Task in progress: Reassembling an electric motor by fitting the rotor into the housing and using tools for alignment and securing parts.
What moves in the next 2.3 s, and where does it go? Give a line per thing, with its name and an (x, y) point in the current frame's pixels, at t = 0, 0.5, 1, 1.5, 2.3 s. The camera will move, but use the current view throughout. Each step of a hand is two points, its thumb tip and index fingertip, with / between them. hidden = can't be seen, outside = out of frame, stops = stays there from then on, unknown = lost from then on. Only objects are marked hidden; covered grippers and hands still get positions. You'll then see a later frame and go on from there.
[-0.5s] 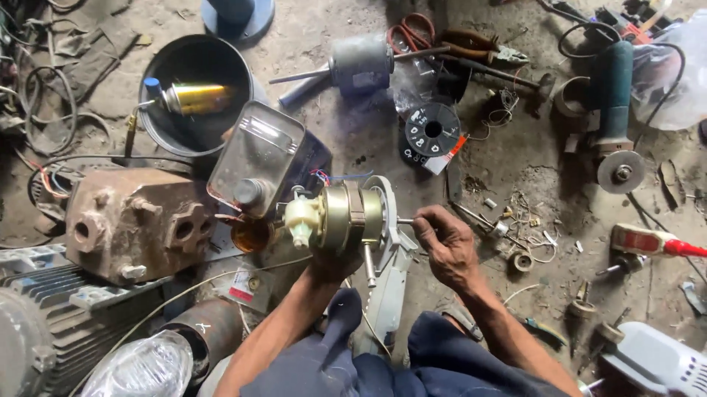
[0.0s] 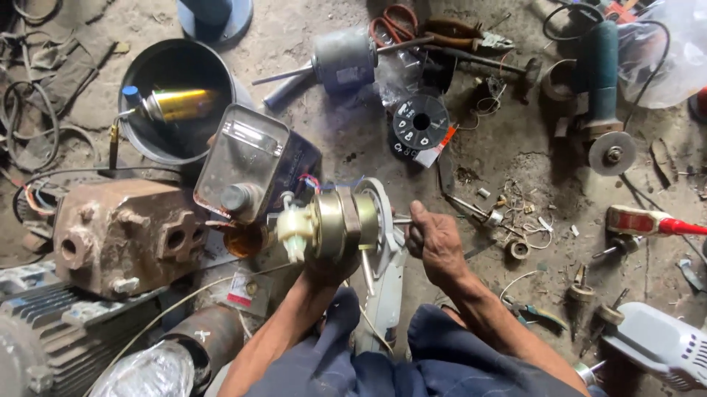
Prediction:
fan motor with cream gearbox: (335, 223) (338, 220) (325, 223) (336, 228) (342, 235)
grey plastic fan stand: (383, 296) (383, 296) (383, 296) (388, 284) (498, 166)
left hand: (334, 227)/(350, 195) (348, 219)/(358, 190) (325, 210)/(334, 186) (315, 229)/(322, 200) (333, 239)/(331, 203)
right hand: (417, 198)/(424, 243) (416, 199)/(422, 242) (407, 228)/(413, 216) (386, 265)/(407, 244) (505, 129)/(504, 133)

